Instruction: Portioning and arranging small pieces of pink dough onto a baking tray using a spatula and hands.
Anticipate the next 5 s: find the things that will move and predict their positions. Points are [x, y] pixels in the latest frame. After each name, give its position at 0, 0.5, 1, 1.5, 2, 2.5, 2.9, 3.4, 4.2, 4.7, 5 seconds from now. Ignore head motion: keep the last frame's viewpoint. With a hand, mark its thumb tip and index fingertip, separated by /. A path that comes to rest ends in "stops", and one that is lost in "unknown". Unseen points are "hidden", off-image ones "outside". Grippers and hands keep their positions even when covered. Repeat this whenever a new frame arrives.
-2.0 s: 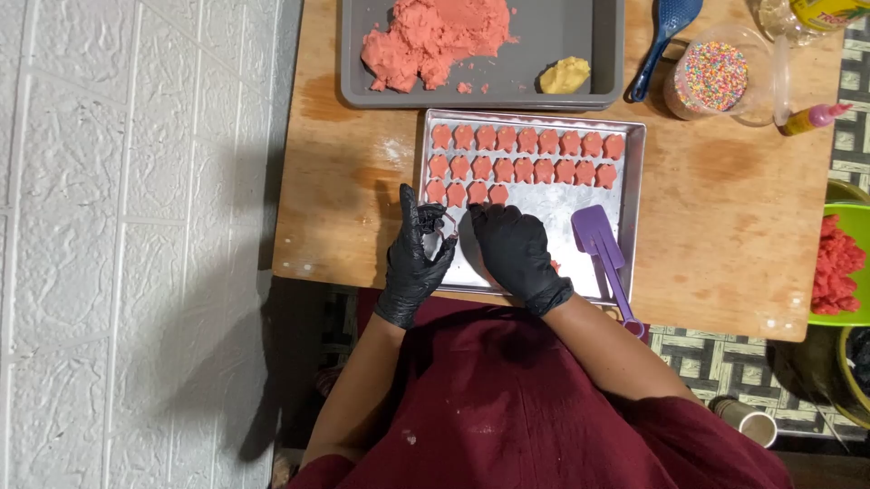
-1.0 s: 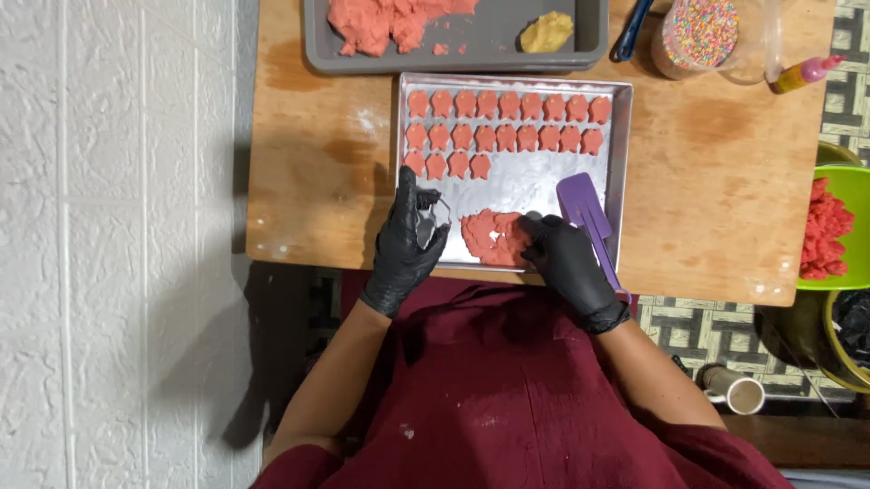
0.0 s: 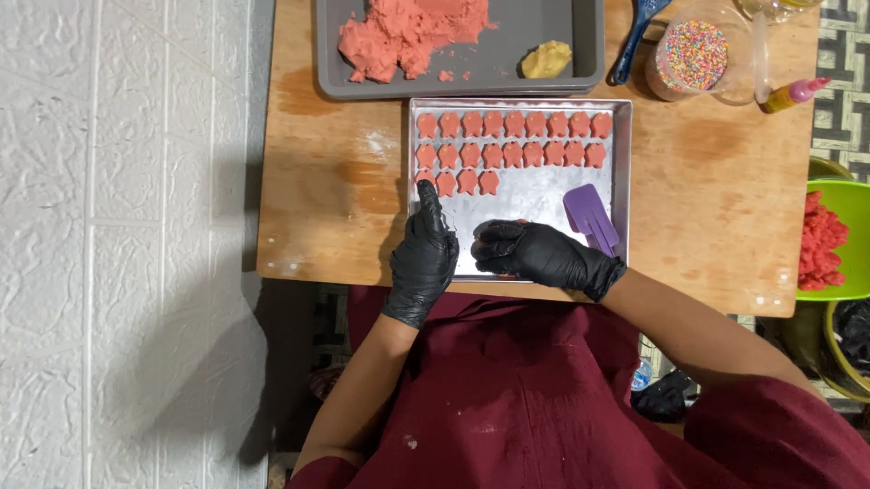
small metal cookie cutter: [444, 224] [445, 222] [445, 223] [446, 222] [446, 226] [445, 227] [445, 228] [448, 226] [492, 242] [516, 234] [518, 233]
small flattened slab of pink dough: [503, 247] [525, 248] [532, 242] [527, 237] [526, 242] [525, 236] [521, 230] [514, 237] [525, 240] [532, 238] [524, 236]
left hand: [449, 224]/[431, 189] [453, 230]/[434, 192] [453, 235]/[433, 187] [454, 236]/[437, 189] [455, 237]/[437, 195] [454, 239]/[437, 195] [453, 239]/[437, 194] [455, 241]/[439, 192] [508, 250]/[510, 205] [517, 247]/[523, 185] [509, 247]/[514, 233]
right hand: [498, 267]/[485, 263] [524, 256]/[505, 240] [545, 251]/[525, 223] [519, 310]/[524, 252] [522, 288]/[530, 233] [500, 307]/[509, 253] [497, 293]/[502, 236] [497, 287]/[503, 222] [606, 230]/[601, 187] [548, 267]/[545, 245] [532, 259]/[524, 232]

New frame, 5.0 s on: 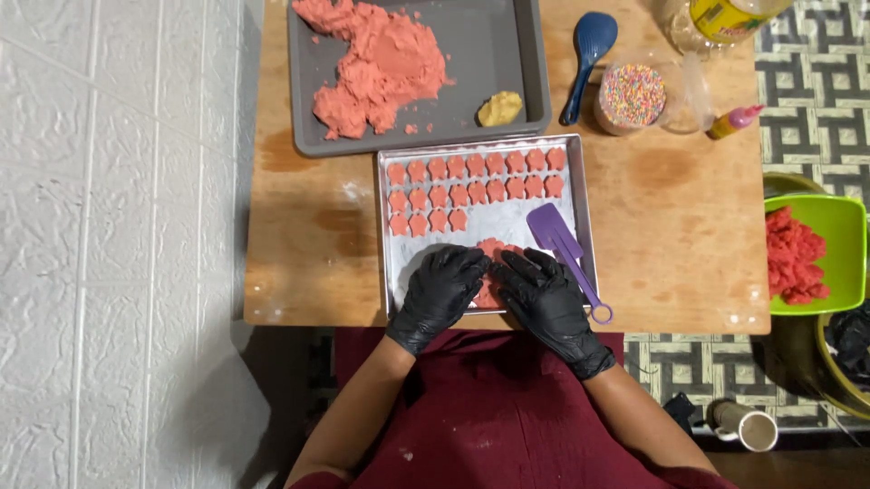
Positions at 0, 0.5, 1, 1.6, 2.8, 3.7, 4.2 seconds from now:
small metal cookie cutter: [487, 268] [484, 264] [486, 263] [481, 259] [478, 248] [485, 258] [484, 260]
right hand: [501, 292]/[491, 267] [498, 281]/[489, 252] [501, 279]/[492, 259] [500, 280]/[490, 251] [501, 278]/[492, 243] [495, 275]/[483, 242] [497, 276]/[480, 247]

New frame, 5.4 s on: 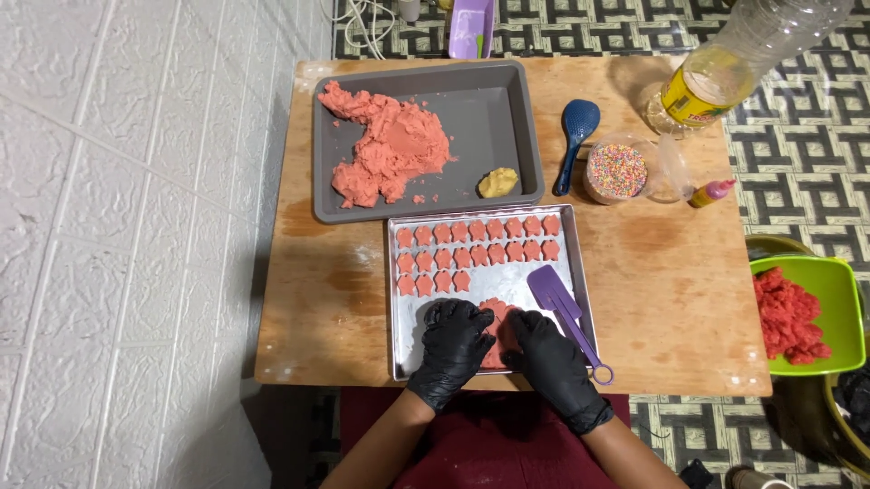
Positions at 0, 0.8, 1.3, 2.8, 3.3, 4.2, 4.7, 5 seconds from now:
left hand: [487, 335]/[488, 321] [487, 334]/[488, 321] [487, 334]/[487, 319] [492, 323]/[494, 321] [507, 363]/[494, 323] [511, 379]/[513, 332] [512, 372]/[513, 328] [500, 371]/[508, 331]
right hand: [508, 358]/[513, 314] [526, 354]/[510, 334] [523, 354]/[512, 335] [512, 356]/[493, 325] [514, 366]/[502, 332] [782, 190]/[756, 193] [536, 325]/[537, 271] [523, 347]/[513, 311]

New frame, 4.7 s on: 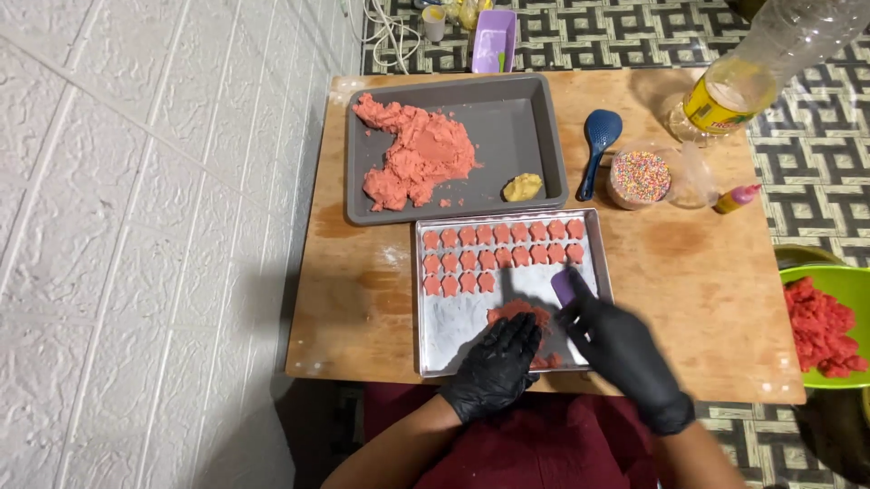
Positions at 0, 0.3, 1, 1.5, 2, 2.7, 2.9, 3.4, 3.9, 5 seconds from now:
left hand: [539, 371]/[540, 327] [527, 369]/[535, 329] [552, 374]/[534, 322] [552, 376]/[533, 320] [556, 376]/[535, 315] [549, 373]/[525, 314] [540, 371]/[515, 310] [530, 375]/[512, 318] [530, 367]/[498, 308] [520, 344]/[513, 299]
right hand: [564, 321]/[565, 268] [550, 346]/[539, 310] [548, 331]/[539, 322] [548, 342]/[538, 310] [548, 350]/[537, 312] [547, 339]/[540, 308] [549, 329]/[541, 303] [548, 341]/[521, 323] [546, 347]/[511, 330] [528, 336]/[517, 306]

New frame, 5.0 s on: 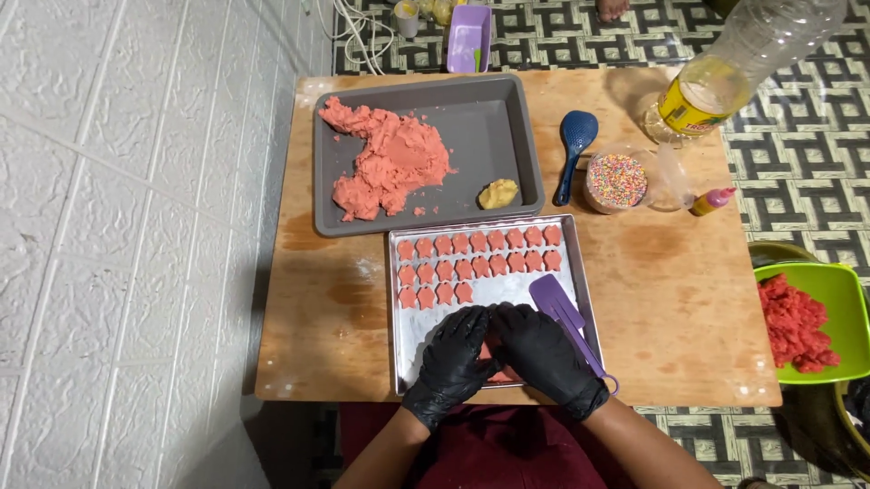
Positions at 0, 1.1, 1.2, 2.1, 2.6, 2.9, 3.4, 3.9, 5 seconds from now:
purple spatula: [565, 321] [565, 321] [565, 321] [565, 321] [565, 321] [565, 321] [565, 321] [565, 321] [511, 349]
left hand: [496, 356]/[488, 311] [499, 353]/[488, 311] [498, 354]/[488, 311] [498, 353]/[486, 313] [494, 357]/[487, 313] [500, 353]/[487, 313] [500, 354]/[487, 310] [474, 325]/[482, 313] [488, 337]/[478, 309]
right hand: [504, 348]/[492, 318] [493, 347]/[488, 321] [488, 351]/[486, 318] [496, 344]/[486, 326] [495, 342]/[493, 325] [488, 368]/[489, 312] [518, 331]/[514, 309] [532, 334]/[534, 307] [533, 371]/[521, 349]

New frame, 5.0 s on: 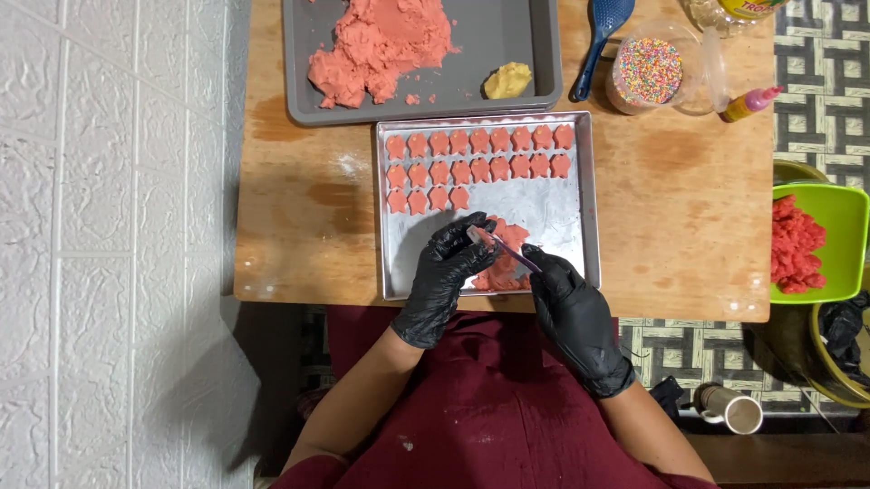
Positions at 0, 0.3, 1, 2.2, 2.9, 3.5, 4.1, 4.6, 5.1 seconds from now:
purple spatula: [517, 255] [515, 259] [513, 262] [519, 263] [544, 250] [535, 259] [533, 258] [531, 271] [551, 252]
left hand: [491, 243]/[481, 214] [496, 241]/[484, 212] [481, 242]/[472, 216] [486, 249]/[477, 218] [465, 247]/[467, 219] [472, 242]/[473, 221] [471, 244]/[475, 221] [468, 256]/[474, 227] [461, 241]/[465, 216]
right hand: [537, 280]/[526, 256] [533, 284]/[520, 262] [525, 284]/[517, 257] [516, 269]/[516, 244] [547, 277]/[542, 245] [533, 277]/[535, 277] [540, 280]/[538, 276] [533, 294]/[542, 265] [555, 268]/[540, 236]

